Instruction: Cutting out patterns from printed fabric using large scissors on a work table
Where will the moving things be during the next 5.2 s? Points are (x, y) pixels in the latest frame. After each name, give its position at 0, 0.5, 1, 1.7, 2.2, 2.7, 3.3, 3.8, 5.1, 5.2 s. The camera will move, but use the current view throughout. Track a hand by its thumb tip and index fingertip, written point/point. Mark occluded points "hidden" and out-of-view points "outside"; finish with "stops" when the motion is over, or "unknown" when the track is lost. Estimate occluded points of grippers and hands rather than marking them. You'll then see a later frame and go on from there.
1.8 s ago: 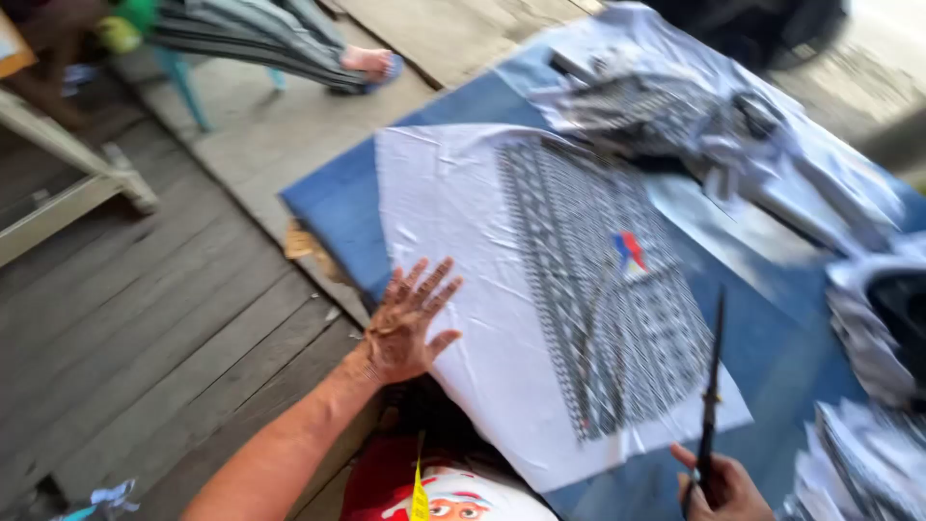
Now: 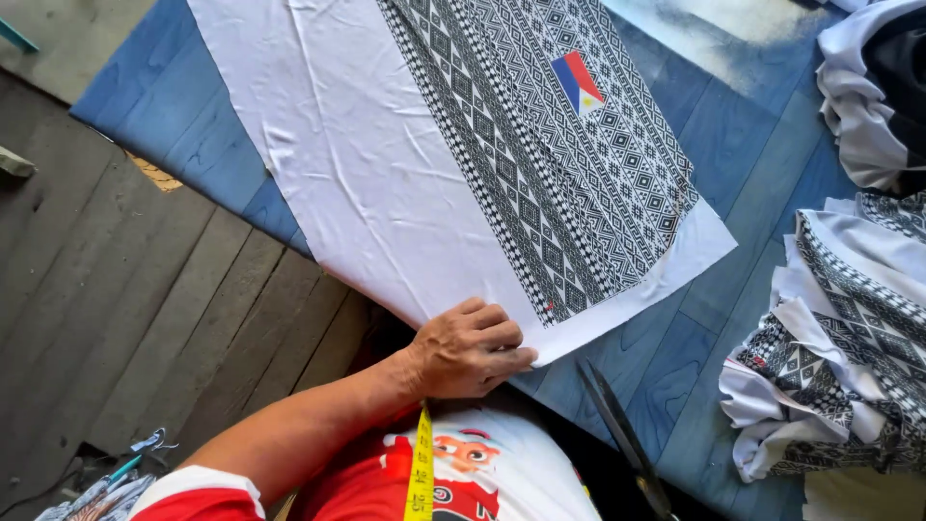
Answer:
large black scissors: hidden (591, 418) (588, 397) (559, 344) (532, 298) (505, 244) (480, 206) (443, 159) outside outside
small patterned fabric panel with flag: (528, 152) (532, 161) (543, 163) (542, 140) (540, 136) (544, 130) (543, 118) stops
left hand: (532, 366)/(527, 360) (525, 354)/(533, 353) (526, 347)/(525, 351) (525, 351)/(516, 356) (526, 357)/(520, 362) (533, 362)/(523, 364) (455, 294)/(464, 244) (427, 288)/(450, 234) (442, 296)/(476, 260) (442, 303)/(475, 270)

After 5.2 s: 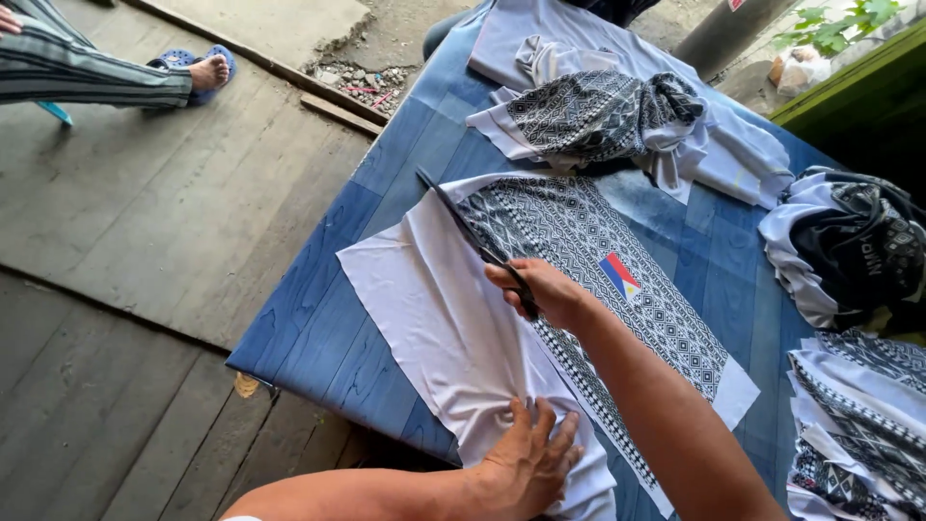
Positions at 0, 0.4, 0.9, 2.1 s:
large black scissors: (480, 249) (519, 299) (804, 410) (821, 437)
white fabric offcut: (456, 347) (471, 371) (516, 412) outside
left hand: (568, 486)/(583, 445) (500, 456)/(509, 442) (528, 418)/(529, 406) (660, 422)/(668, 369)
right hand: (484, 272)/(503, 284) (538, 345)/(559, 349) (772, 442)/(790, 444) outside

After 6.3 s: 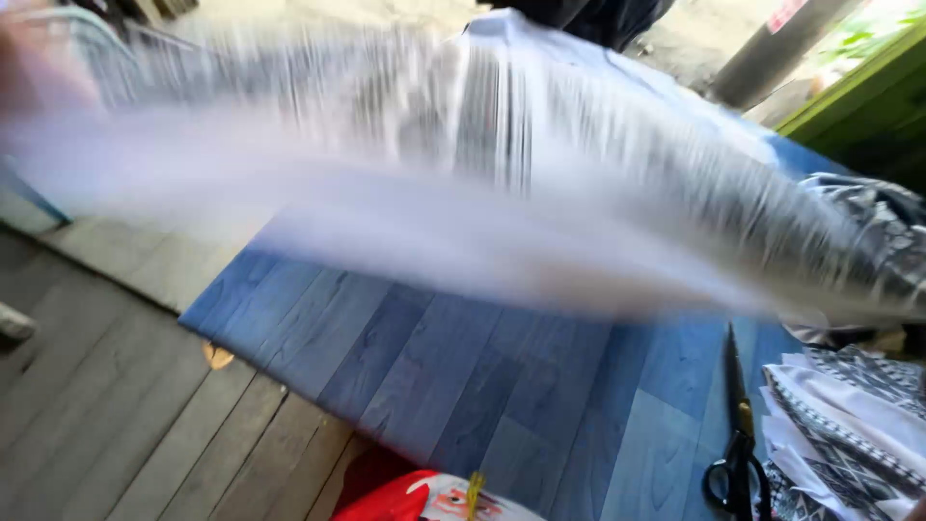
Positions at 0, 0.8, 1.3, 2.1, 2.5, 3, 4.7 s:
large patterned fabric printed NMR1: (477, 166) (531, 329) (436, 328) (432, 327) (515, 321) (531, 309) (513, 328)
left hand: (100, 336)/(121, 328) (410, 258)/(402, 222) (284, 246)/(293, 211) (434, 310)/(427, 256) (525, 253)/(520, 212) (472, 206)/(467, 184) (489, 221)/(495, 196)
right hand: (722, 350)/(695, 359) (685, 451)/(665, 434) (604, 483)/(601, 460) (531, 409)/(554, 360) (607, 352)/(630, 313) (582, 349)/(608, 311) (572, 377)/(605, 346)

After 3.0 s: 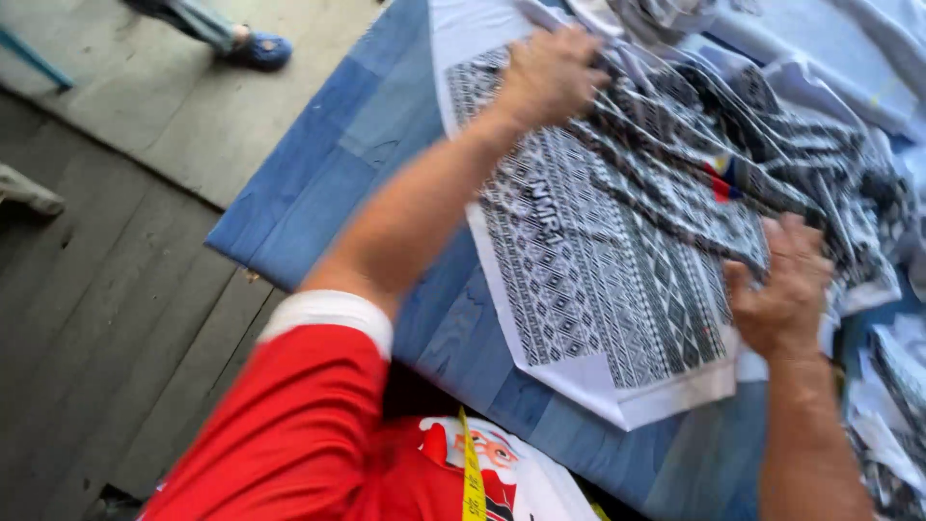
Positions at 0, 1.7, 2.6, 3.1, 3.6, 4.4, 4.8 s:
large black scissors: outside outside (807, 450) (710, 498) outside outside outside
large patterned fabric printed NMR1: (666, 217) (636, 238) (658, 295) (658, 322) (635, 320) stops
left hand: (610, 78)/(602, 47) (627, 101)/(637, 65) (536, 465)/(539, 456) (535, 442)/(542, 444) (524, 445)/(535, 438) (524, 438)/(526, 438) (526, 437)/(542, 431)
right hand: (721, 267)/(761, 223) (703, 297)/(746, 264) (805, 507)/(786, 480) unknown

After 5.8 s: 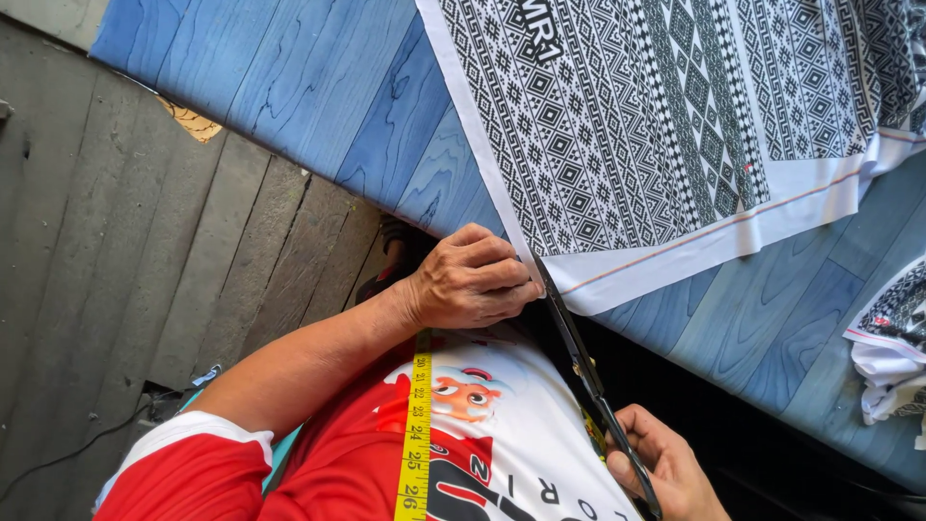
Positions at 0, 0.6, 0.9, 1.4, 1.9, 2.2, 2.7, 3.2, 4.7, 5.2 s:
large black scissors: (587, 376) (579, 362) (579, 361) (572, 330) (570, 320) (558, 288) (551, 265) (545, 246) (509, 173) (509, 178)
large patterned fabric printed NMR1: (673, 116) (674, 115) (672, 109) (668, 86) (664, 67) (663, 61) (666, 60) (671, 56) (675, 32) (675, 36)
left hand: (532, 291)/(539, 287) (533, 281)/(525, 294) (531, 279)/(516, 293) (524, 283)/(511, 293) (516, 284)/(508, 294) (516, 285)/(504, 294) (517, 283)/(494, 295) stops
right hand: (610, 458)/(610, 447) (608, 449)/(601, 437) (609, 446)/(607, 440) (601, 412)/(597, 413) (601, 397)/(600, 402) (589, 359)/(580, 371) (572, 334)/(571, 345) (571, 314)/(568, 326) (534, 227)/(540, 263) (528, 235)/(538, 265)

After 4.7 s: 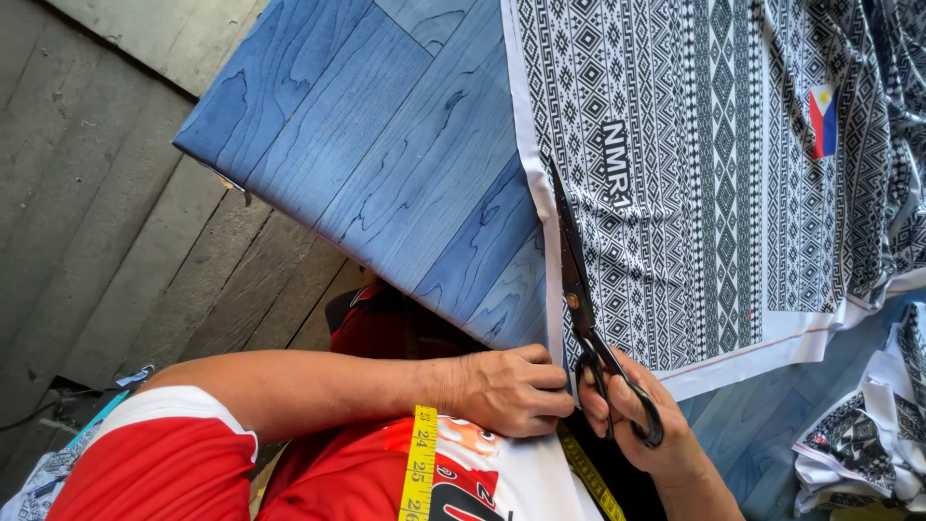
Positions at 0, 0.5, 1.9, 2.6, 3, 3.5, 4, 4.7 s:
large black scissors: (580, 311) (576, 311) (569, 267) (565, 246) (559, 244) (559, 211) (557, 177) (557, 145)
large patterned fabric printed NMR1: (716, 188) (715, 191) (717, 157) stops
left hand: (570, 414)/(548, 410) (570, 416)/(544, 411) (514, 303)/(538, 256) (516, 294)/(536, 253) (515, 292)/(537, 252) (514, 295)/(537, 251) (517, 291)/(536, 252) (517, 282)/(532, 255)
right hand: (611, 382)/(598, 398) (600, 382)/(591, 394) (600, 337)/(583, 350) (592, 310)/(573, 327) (586, 310)/(575, 329) (591, 273)/(568, 298) (591, 240)/(563, 265) (594, 206)/(564, 232)

